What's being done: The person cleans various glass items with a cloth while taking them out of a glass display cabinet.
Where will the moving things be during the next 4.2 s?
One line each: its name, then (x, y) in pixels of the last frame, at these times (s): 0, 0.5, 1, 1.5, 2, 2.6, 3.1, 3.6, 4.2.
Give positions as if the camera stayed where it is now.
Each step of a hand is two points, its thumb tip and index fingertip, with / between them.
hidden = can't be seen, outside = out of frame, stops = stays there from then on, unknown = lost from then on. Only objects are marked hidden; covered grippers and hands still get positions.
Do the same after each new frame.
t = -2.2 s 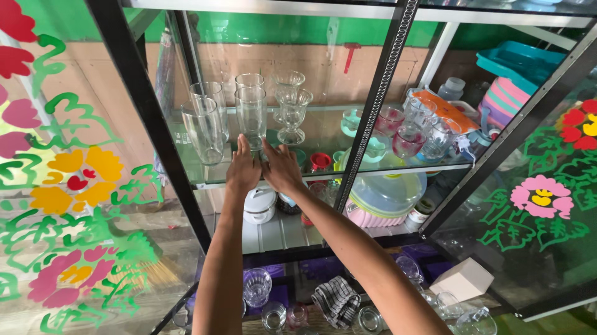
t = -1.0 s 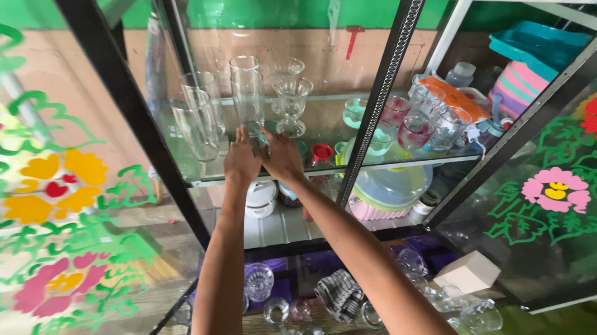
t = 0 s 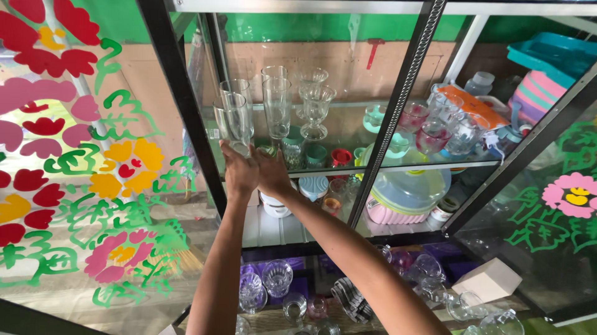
tall clear glass: (233, 125) (235, 122) (235, 115) (235, 113) (234, 110) (234, 118) stops
left hand: (251, 151)/(223, 141) (248, 155)/(226, 139) (246, 147)/(222, 134) (244, 144)/(223, 129) (240, 142)/(222, 126) (244, 160)/(236, 148) (276, 229)/(266, 202) (301, 284)/(291, 255) (345, 311)/(341, 286)
right hand: (247, 171)/(251, 146) (249, 170)/(253, 142) (246, 169)/(246, 148) (246, 170)/(247, 140) (251, 160)/(251, 129) (264, 163)/(261, 139) (312, 204)/(307, 176) (337, 244)/(335, 215) (358, 290)/(360, 265)

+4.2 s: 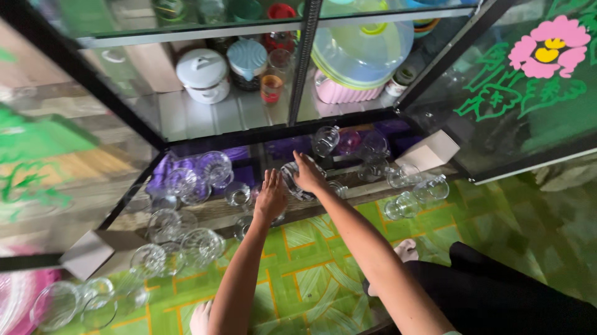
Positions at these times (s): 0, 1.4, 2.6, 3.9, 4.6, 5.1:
black and white striped cloth: (297, 180) (273, 155) (216, 249) (225, 193) (226, 170) (226, 172)
footed glass dessert cup: (201, 247) (201, 247) (197, 260) (221, 215) (209, 202) (209, 200)
left hand: (282, 193)/(278, 171) (277, 181)/(267, 162) (200, 282)/(177, 250) (188, 201)/(219, 186) (198, 204)/(194, 187) (194, 200)/(192, 186)
right hand: (294, 173)/(296, 148) (264, 154)/(268, 146) (213, 256)/(189, 241) (227, 195)/(211, 170) (224, 190)/(226, 147) (208, 197)/(217, 176)

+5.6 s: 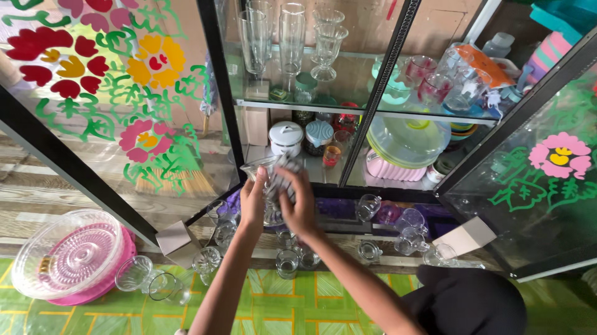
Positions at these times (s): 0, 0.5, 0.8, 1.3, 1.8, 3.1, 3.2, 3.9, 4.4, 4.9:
black and white striped cloth: (283, 181) (269, 190) (290, 176) (293, 176) (291, 189) (378, 139) (378, 136) (401, 138) (434, 149) (409, 163)
footed glass dessert cup: (266, 186) (255, 189) (274, 196) (276, 190) (278, 181) (352, 135) (352, 134) (373, 150) (400, 144) (382, 152)
left hand: (260, 170)/(267, 172) (243, 177)/(259, 175) (251, 180)/(271, 177) (270, 184)/(270, 181) (262, 177)/(279, 174) (336, 104)/(361, 111) (335, 109)/(361, 112) (371, 121)/(375, 119) (410, 134)/(400, 127) (396, 146)/(382, 136)
right hand: (281, 187)/(278, 169) (266, 210)/(263, 183) (294, 185)/(300, 153) (299, 182)/(301, 156) (283, 199)/(291, 191) (357, 154)/(364, 138) (359, 152)/(367, 132) (395, 142)/(419, 109) (416, 157)/(445, 126) (396, 172)/(423, 142)

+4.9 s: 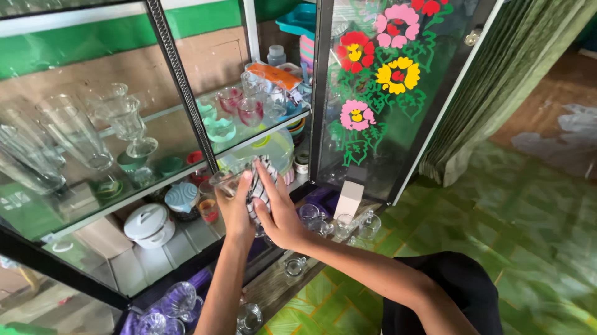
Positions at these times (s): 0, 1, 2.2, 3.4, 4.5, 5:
black and white striped cloth: (261, 188) (284, 218) (294, 182) (296, 179) (310, 177) (304, 175)
footed glass dessert cup: (237, 190) (260, 180) (259, 182) (276, 203) (290, 202) (294, 196)
left hand: (246, 177)/(232, 173) (267, 183)/(257, 152) (281, 172)/(240, 159) (255, 171)/(279, 173) (308, 209)/(289, 174) (325, 202)/(299, 172)
right hand: (257, 201)/(260, 165) (292, 189)/(275, 195) (294, 178)/(293, 164) (287, 196)/(294, 186) (305, 173)/(308, 177) (293, 168)/(302, 170)

